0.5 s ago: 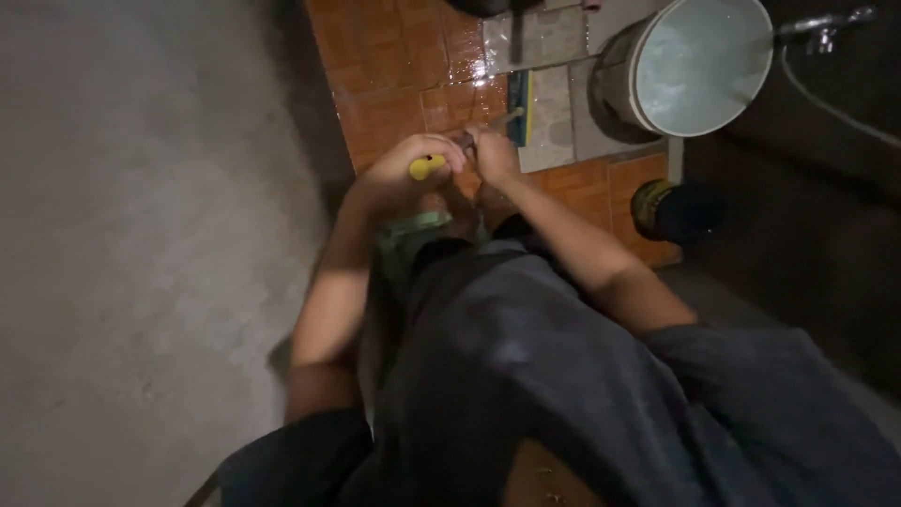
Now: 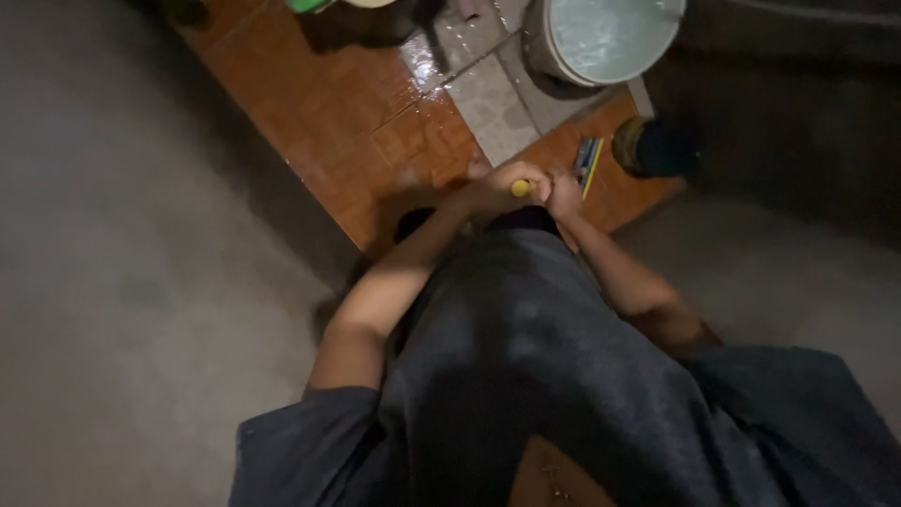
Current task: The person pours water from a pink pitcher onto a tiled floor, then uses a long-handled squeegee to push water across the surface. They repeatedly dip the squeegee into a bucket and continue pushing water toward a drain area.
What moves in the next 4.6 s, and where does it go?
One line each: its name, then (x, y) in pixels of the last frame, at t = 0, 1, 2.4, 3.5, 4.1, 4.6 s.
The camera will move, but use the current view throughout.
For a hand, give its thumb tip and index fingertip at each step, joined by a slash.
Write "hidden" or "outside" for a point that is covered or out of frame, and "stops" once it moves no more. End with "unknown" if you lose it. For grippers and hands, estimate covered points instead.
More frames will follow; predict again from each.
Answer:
long-handled squeegee with yellow grip and blue-yellow head: (569, 173) (622, 109) (677, 75) (616, 68) (634, 73) (626, 114)
left hand: (542, 195)/(538, 196) (598, 130)/(597, 130) (662, 114)/(675, 109) (572, 116)/(579, 109) (605, 112)/(613, 105) (608, 129)/(617, 123)
right hand: (535, 181)/(541, 168) (568, 117)/(580, 109) (621, 98)/(628, 89) (555, 101)/(560, 93) (561, 102)/(572, 90) (571, 124)/(580, 115)

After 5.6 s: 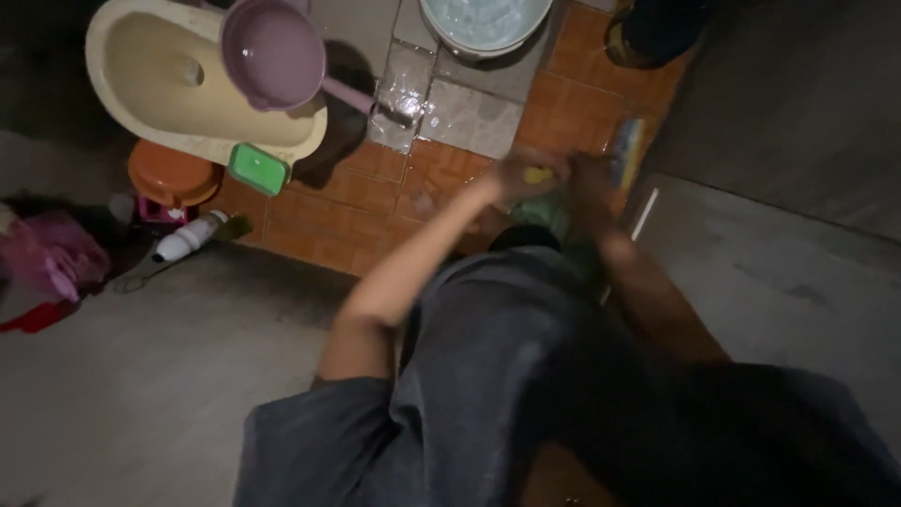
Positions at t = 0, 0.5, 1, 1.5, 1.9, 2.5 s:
long-handled squeegee with yellow grip and blue-yellow head: (600, 159) (520, 134) (611, 161) (484, 151) (567, 199) (517, 171)
left hand: (553, 185)/(562, 176) (469, 170)/(479, 161) (568, 196)/(575, 192) (441, 183)/(449, 176) (518, 220)/(521, 214) (473, 212)/(483, 206)
right hand: (567, 172)/(567, 164) (489, 151)/(485, 143) (568, 183)/(572, 170) (458, 190)/(464, 167) (533, 202)/(539, 195) (488, 192)/(492, 182)

